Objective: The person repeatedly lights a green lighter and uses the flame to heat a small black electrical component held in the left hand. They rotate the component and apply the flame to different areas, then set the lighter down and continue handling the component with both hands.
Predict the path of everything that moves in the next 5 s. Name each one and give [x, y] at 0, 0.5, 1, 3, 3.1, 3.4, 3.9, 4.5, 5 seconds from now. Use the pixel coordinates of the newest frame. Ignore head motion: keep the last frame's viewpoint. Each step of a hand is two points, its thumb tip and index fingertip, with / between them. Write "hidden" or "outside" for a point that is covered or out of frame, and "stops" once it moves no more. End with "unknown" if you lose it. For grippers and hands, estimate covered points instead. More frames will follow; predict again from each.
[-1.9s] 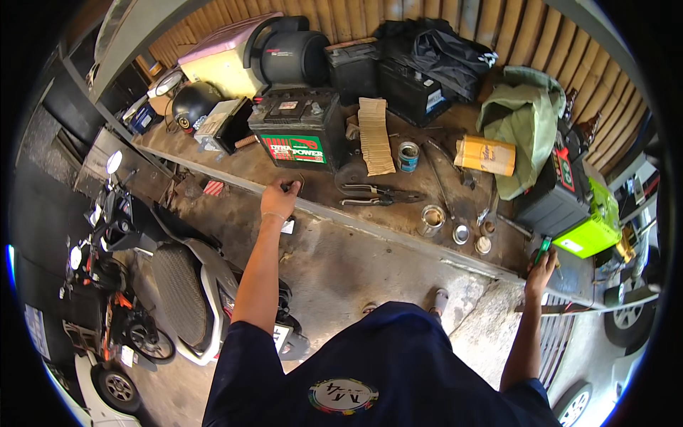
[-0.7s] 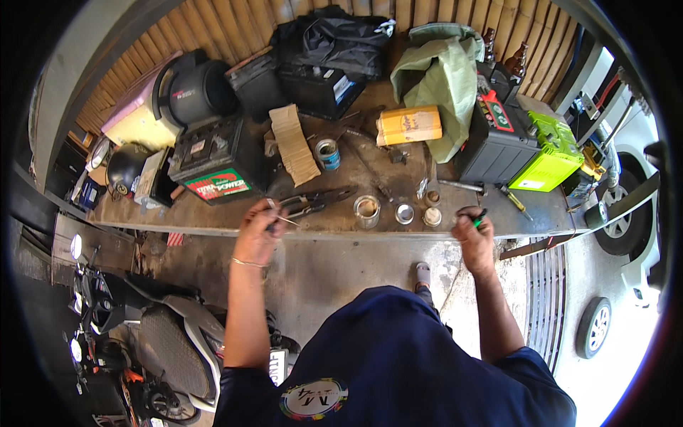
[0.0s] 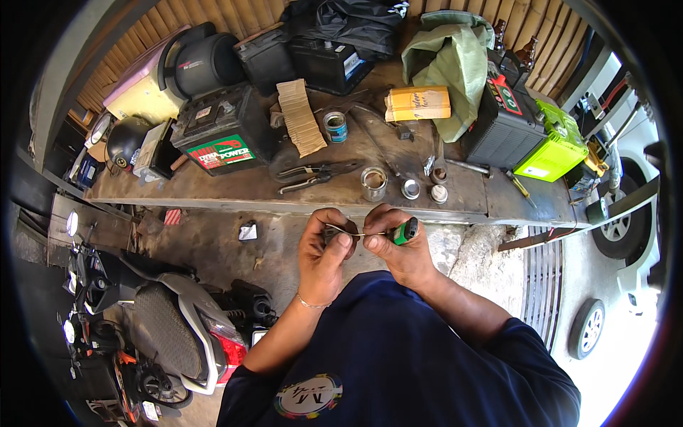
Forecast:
green lighter: [404, 232] [456, 220] [420, 235] [396, 244] [395, 244] [405, 244] [405, 246] [403, 235] [404, 229]
small black electrical component: [332, 236] [336, 253] [332, 268] hidden hidden [341, 244] [345, 247] [343, 242] [354, 243]
thin metal wire: [355, 234] [369, 235] [383, 236] hidden hidden hidden [385, 234] [376, 232] [383, 232]
left hand: [345, 234]/[345, 231] [360, 248]/[349, 243] [365, 254]/[351, 255] [386, 261]/[383, 246] [386, 259]/[382, 246] [371, 244]/[367, 232] [378, 247]/[370, 234] [371, 248]/[366, 233] [368, 245]/[369, 239]
right hand: [366, 246]/[371, 234] [439, 224]/[430, 222] [392, 242]/[377, 234] [389, 240]/[382, 254] [388, 241]/[380, 254] [413, 235]/[381, 233] [418, 227]/[390, 249] [421, 221]/[386, 241] [383, 235]/[377, 233]

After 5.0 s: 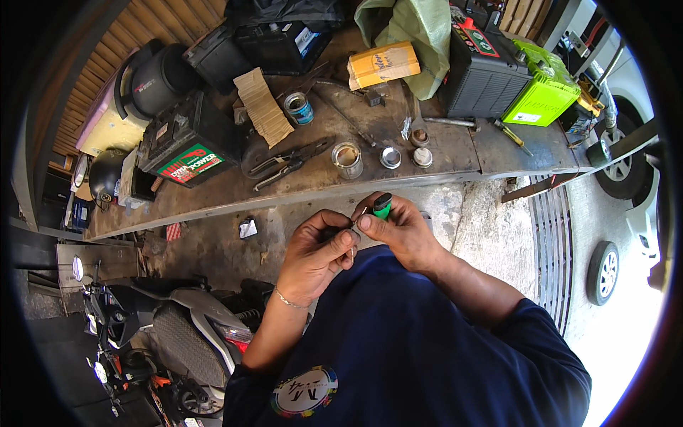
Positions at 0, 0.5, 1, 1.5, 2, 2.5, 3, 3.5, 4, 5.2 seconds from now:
green lighter: [382, 208] [373, 211] [371, 237] [383, 224] [376, 221] [377, 221] [376, 223] [376, 222] [377, 224] [375, 229]
left hand: [345, 233]/[347, 225] [361, 238]/[362, 224] [363, 237]/[355, 231] [363, 235]/[353, 227] [357, 235]/[347, 227] [357, 233]/[347, 226] [357, 235]/[346, 227] [355, 233]/[345, 226] [360, 235]/[350, 227] [365, 237]/[359, 229]
right hand: [359, 220]/[353, 217] [363, 216]/[360, 229] [366, 231]/[361, 252] [389, 204]/[369, 229] [378, 202]/[362, 224] [381, 202]/[360, 221] [381, 203]/[359, 223] [383, 201]/[362, 220] [385, 205]/[363, 224] [383, 204]/[362, 236]

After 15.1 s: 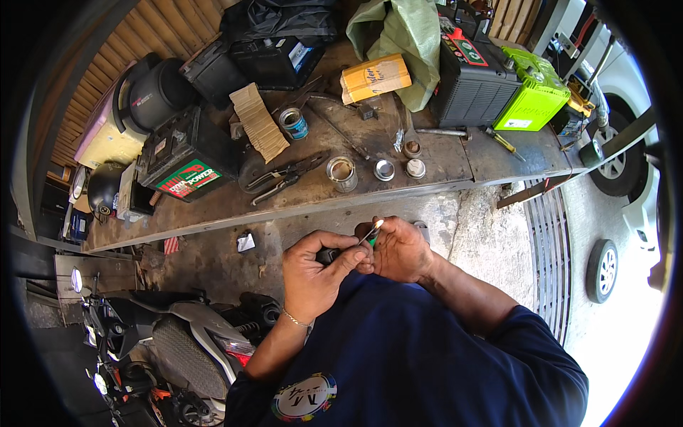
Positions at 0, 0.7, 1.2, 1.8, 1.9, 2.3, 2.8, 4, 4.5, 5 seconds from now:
green lighter: [371, 240] [462, 150] stops
small black electrical component: [328, 255] [314, 234] [338, 228] [346, 239] [347, 241] [331, 236] [332, 234] [339, 235] stops
thin metal wire: [367, 235] [340, 208] [357, 210] [376, 216] [379, 217] [392, 221] [393, 232] [365, 237] stops
left hand: [362, 250]/[355, 243] [334, 224]/[326, 216] [344, 227]/[337, 220] [342, 236]/[347, 234] [332, 234]/[341, 230] [336, 254]/[328, 219] [350, 248]/[322, 221] [360, 255]/[329, 215] [364, 262]/[332, 220] [365, 262]/[334, 222]
right hand: [381, 217]/[367, 246] [464, 156]/[464, 140] [369, 231]/[356, 222] [367, 229]/[364, 231] [381, 217]/[376, 218] [404, 225]/[389, 215] [395, 239]/[389, 237] [385, 245]/[385, 235] stops

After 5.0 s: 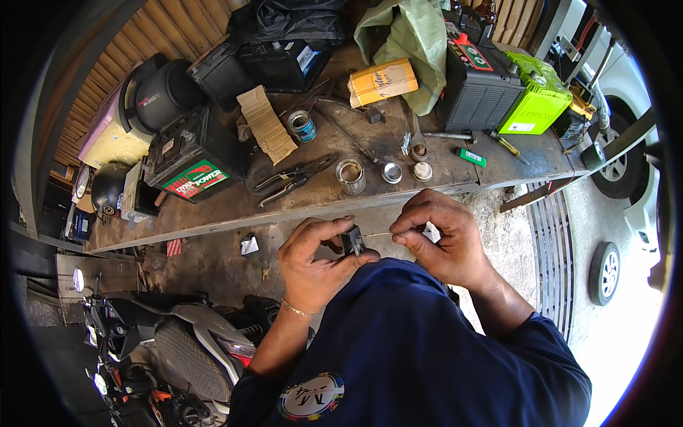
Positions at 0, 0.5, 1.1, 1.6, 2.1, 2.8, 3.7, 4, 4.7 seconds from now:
left hand: [376, 262]/[346, 222] [377, 260]/[350, 222] [376, 256]/[351, 224] [372, 253]/[353, 223] [374, 258]/[356, 224] [372, 255]/[355, 221] [373, 256]/[356, 222] [372, 256]/[356, 222] [369, 248]/[354, 218]

